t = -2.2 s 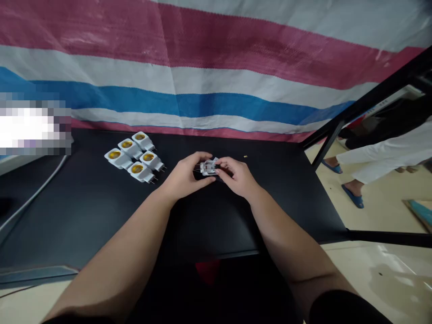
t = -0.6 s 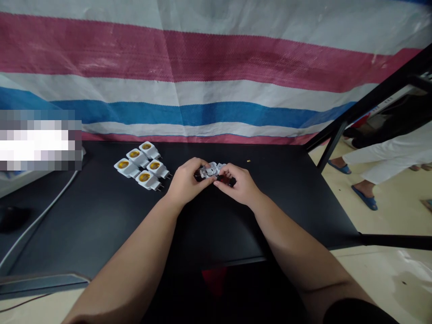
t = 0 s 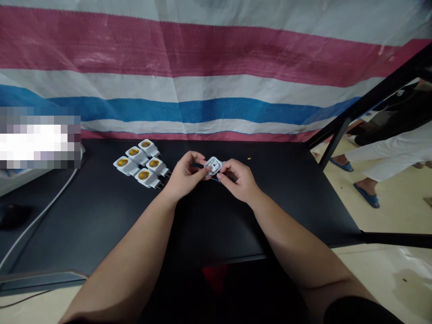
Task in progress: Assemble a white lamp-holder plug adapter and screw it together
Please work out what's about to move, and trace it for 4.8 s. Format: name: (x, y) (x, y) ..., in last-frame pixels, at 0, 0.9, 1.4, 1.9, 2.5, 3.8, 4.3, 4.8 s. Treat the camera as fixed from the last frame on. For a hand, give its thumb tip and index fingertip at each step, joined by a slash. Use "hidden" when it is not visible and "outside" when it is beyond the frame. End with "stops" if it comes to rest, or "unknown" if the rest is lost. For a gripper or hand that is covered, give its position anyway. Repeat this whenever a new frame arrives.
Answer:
white lamp-holder adapter body: (213, 167) (211, 170) (202, 167) (199, 165) (200, 163) (214, 174) stops
small brass contact piece: (249, 158) (249, 158) (249, 158) (248, 159) (246, 159) (220, 172) stops
left hand: (213, 170)/(204, 160) (218, 181)/(218, 167) (209, 171)/(204, 159) (205, 167)/(199, 157) (202, 167)/(197, 158) (220, 181)/(219, 168) (220, 182)/(221, 170) (218, 179)/(219, 167)
right hand: (218, 175)/(222, 175) (220, 174)/(219, 171) (216, 183)/(215, 185) (235, 166)/(233, 163) (247, 160)/(244, 160) (220, 176)/(225, 173) stops

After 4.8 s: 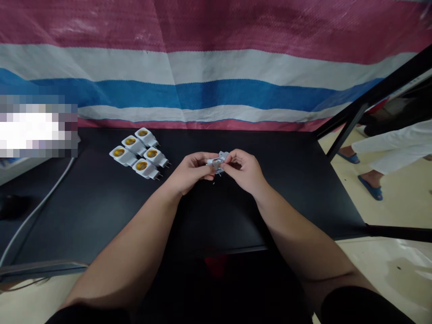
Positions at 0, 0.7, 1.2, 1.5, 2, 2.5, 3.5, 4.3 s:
white lamp-holder adapter body: (215, 166) (217, 165) (217, 165) (218, 167) (206, 156) (207, 157) (214, 164) (215, 165)
small brass contact piece: (220, 165) (222, 164) (222, 165) (223, 167) (209, 156) (209, 157) hidden hidden
tiny silver screw: (214, 183) (214, 183) (214, 183) (214, 183) (214, 183) (214, 185) (219, 163) hidden
left hand: (219, 170)/(220, 158) (223, 171)/(222, 158) (216, 170)/(220, 157) (218, 172)/(221, 158) (204, 160)/(206, 147) (204, 160)/(207, 148) (211, 167)/(215, 156) (214, 168)/(218, 156)
right hand: (220, 165)/(227, 165) (224, 166)/(232, 165) (221, 164)/(230, 162) (222, 167)/(230, 165) (217, 181)/(218, 180) (215, 185)/(215, 186) (218, 165)/(221, 165) (220, 163)/(222, 165)

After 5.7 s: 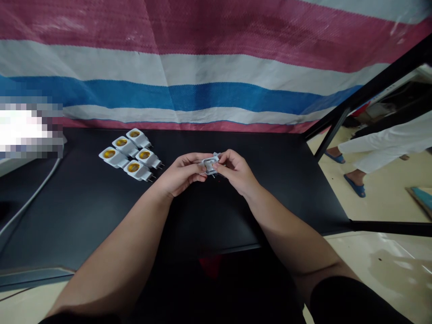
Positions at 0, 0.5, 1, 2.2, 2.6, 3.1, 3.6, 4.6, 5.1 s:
left hand: (208, 170)/(214, 157) (209, 171)/(215, 158) (204, 163)/(206, 149) (209, 168)/(209, 151) (209, 168)/(210, 152) (208, 169)/(211, 153) (206, 167)/(210, 153) (204, 170)/(212, 157) (212, 178)/(213, 156)
right hand: (212, 166)/(221, 165) (213, 166)/(220, 162) (213, 163)/(221, 160) (216, 160)/(220, 157) (216, 159)/(220, 158) (215, 159)/(219, 158) (217, 158)/(223, 162) (215, 164)/(216, 157) (213, 163)/(217, 160)

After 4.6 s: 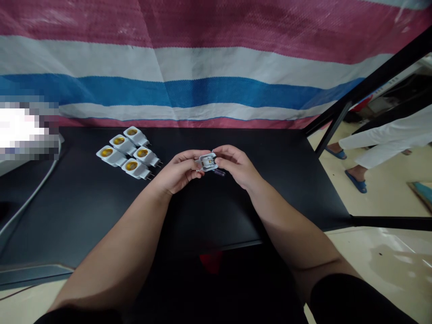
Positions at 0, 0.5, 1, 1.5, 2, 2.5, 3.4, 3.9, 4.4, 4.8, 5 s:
white lamp-holder adapter body: (207, 162) (205, 161) (203, 169) (204, 169) (204, 168) (204, 168) (205, 168) (186, 157) stops
white adapter back cover: hidden hidden (219, 155) (204, 167) (204, 166) (205, 166) (206, 167) (185, 158) (184, 158) (187, 155) (188, 155)
small blue-handled screwdriver: (217, 172) (217, 172) (217, 172) (217, 172) (217, 172) (217, 172) (217, 172) (213, 165) (223, 152) stops
left hand: (202, 167)/(210, 154) (210, 175)/(211, 153) (208, 179)/(206, 167) (207, 176)/(205, 165) (206, 176)/(205, 166) (206, 176)/(205, 165) (209, 164)/(205, 165) (189, 146)/(188, 147) (189, 149)/(188, 144) (190, 153)/(191, 144) (194, 158)/(192, 148)
right hand: (213, 161)/(214, 154) (211, 160)/(215, 157) (221, 161)/(219, 155) (210, 173)/(207, 167) (209, 173)/(205, 169) (209, 174)/(207, 170) (207, 174)/(207, 169) (209, 169)/(210, 159) (225, 155)/(221, 152) (224, 153)/(219, 148) (221, 156)/(221, 151)

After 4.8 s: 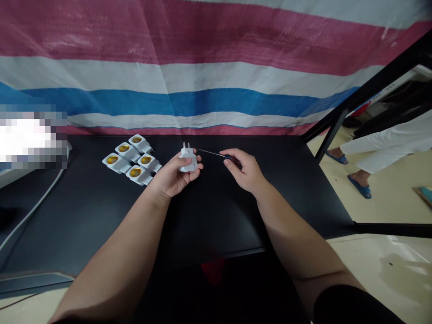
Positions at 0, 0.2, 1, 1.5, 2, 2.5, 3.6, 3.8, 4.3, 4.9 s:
white lamp-holder adapter body: (188, 160) (189, 161) (191, 169) (193, 169) (191, 171) (194, 171) (206, 173) (204, 174) (202, 175) (200, 175)
white adapter back cover: (189, 162) (190, 162) (194, 171) (196, 170) (193, 172) (197, 172) (210, 173) (206, 173) (205, 175) (202, 177)
small blue-handled screwdriver: (224, 157) (224, 159) (225, 161) (228, 164) (226, 164) (229, 164) (239, 171) (235, 173) stops
left hand: (192, 160)/(193, 151) (196, 165)/(195, 155) (206, 161)/(201, 166) (210, 169)/(204, 166) (206, 166)/(200, 167) (210, 169)/(204, 169) (219, 175)/(216, 176) (217, 176)/(211, 177) (214, 176)/(210, 179) (214, 171)/(208, 170)
right hand: (225, 160)/(220, 154) (223, 163)/(223, 157) (223, 160)/(224, 161) (227, 155)/(231, 169) (226, 155)/(228, 168) (227, 158)/(231, 168) (238, 163)/(241, 173) (236, 171)/(239, 174) (234, 173)/(237, 175) (235, 168)/(238, 177)

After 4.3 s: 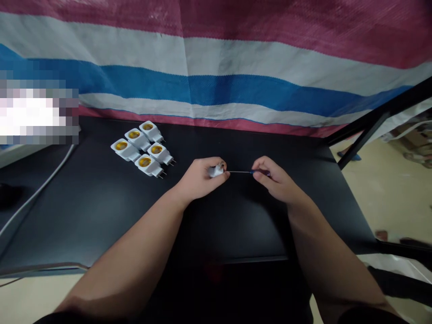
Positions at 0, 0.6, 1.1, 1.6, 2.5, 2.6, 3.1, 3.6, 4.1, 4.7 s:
white lamp-holder adapter body: (217, 171) (214, 171) (207, 164) stops
white adapter back cover: (220, 171) (216, 173) (209, 165) stops
small blue-handled screwdriver: (252, 172) (251, 170) (248, 168) (247, 168) (244, 174) (243, 171) (246, 172) (243, 173) (243, 171) (246, 169)
left hand: (230, 174)/(224, 176) (230, 168)/(223, 166) (216, 146)/(216, 156) (218, 147)/(217, 157) (227, 156)/(217, 161) (225, 155)/(216, 160) (225, 156)/(217, 159) (224, 154)/(216, 159) (220, 151)/(214, 157) (226, 155)/(216, 158)
right hand: (251, 173)/(253, 175) (252, 167)/(254, 177) (251, 170)/(247, 168) (249, 170)/(245, 168) (246, 168)/(247, 178) (243, 174)/(245, 170) (247, 168)/(250, 179) (245, 168)/(246, 181) (244, 173)/(242, 172) (246, 170)/(246, 170)

